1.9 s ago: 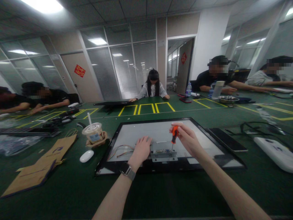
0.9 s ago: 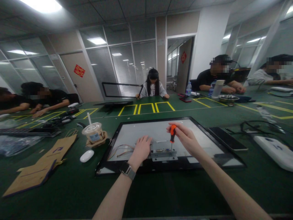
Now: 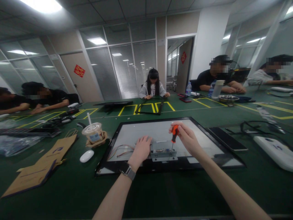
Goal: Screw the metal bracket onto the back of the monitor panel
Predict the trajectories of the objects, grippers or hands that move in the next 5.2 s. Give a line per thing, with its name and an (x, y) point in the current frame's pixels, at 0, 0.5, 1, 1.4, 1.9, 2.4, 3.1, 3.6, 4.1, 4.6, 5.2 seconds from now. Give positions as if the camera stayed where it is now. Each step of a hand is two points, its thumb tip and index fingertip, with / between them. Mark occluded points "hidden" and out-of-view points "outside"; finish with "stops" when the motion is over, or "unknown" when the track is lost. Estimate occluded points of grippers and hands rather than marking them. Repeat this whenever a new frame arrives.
right hand: (178, 126)/(172, 126) (173, 132)/(173, 132) (177, 126)/(171, 125) (169, 135)/(167, 130) (174, 130)/(170, 127) (178, 127)/(174, 129) (175, 128)/(170, 128) (174, 131)/(173, 132) (176, 127)/(171, 128) (175, 128)/(171, 125) (174, 129)/(168, 128)

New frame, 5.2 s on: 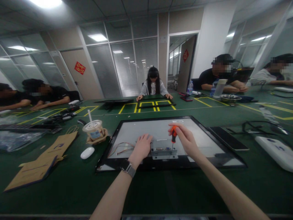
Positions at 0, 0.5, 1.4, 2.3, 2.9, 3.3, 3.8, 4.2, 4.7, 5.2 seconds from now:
right hand: (175, 128)/(169, 126) (178, 126)/(175, 126) (182, 123)/(178, 123) (176, 129)/(173, 129) (173, 130)/(171, 127) (179, 126)/(174, 125) (179, 126)/(174, 125) (178, 127)/(176, 129) (180, 125)/(176, 126) (178, 126)/(175, 126)

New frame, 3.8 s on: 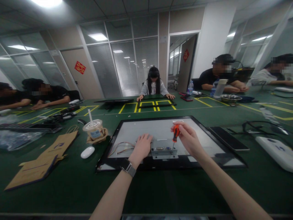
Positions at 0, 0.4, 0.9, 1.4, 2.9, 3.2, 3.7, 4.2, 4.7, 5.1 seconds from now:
right hand: (180, 126)/(174, 125) (179, 126)/(176, 129) (181, 125)/(176, 126) (179, 126)/(175, 126) (178, 127)/(174, 127) (178, 127)/(174, 127) (176, 128)/(174, 127) (176, 130)/(173, 131) (175, 131)/(173, 132) (177, 129)/(172, 130)

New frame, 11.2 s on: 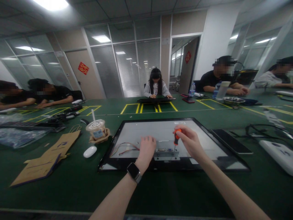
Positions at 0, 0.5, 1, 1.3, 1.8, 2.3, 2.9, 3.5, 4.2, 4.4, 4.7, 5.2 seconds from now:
right hand: (176, 132)/(175, 130) (179, 129)/(176, 126) (180, 130)/(176, 131) (182, 128)/(179, 131) (182, 127)/(179, 130) (181, 129)/(178, 130) (180, 129)/(175, 128) (176, 137)/(173, 132) (178, 132)/(173, 125) (174, 133)/(172, 126) (179, 131)/(172, 126) (177, 133)/(172, 126)

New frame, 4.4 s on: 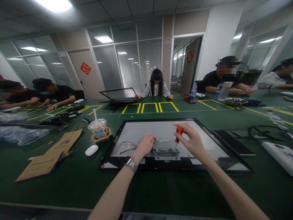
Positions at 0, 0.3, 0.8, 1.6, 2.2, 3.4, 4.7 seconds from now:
right hand: (175, 133)/(173, 126) (179, 131)/(173, 126) (178, 133)/(173, 126) (176, 132)/(174, 129) (175, 133)/(174, 129) (177, 131)/(177, 129) (182, 127)/(177, 127)

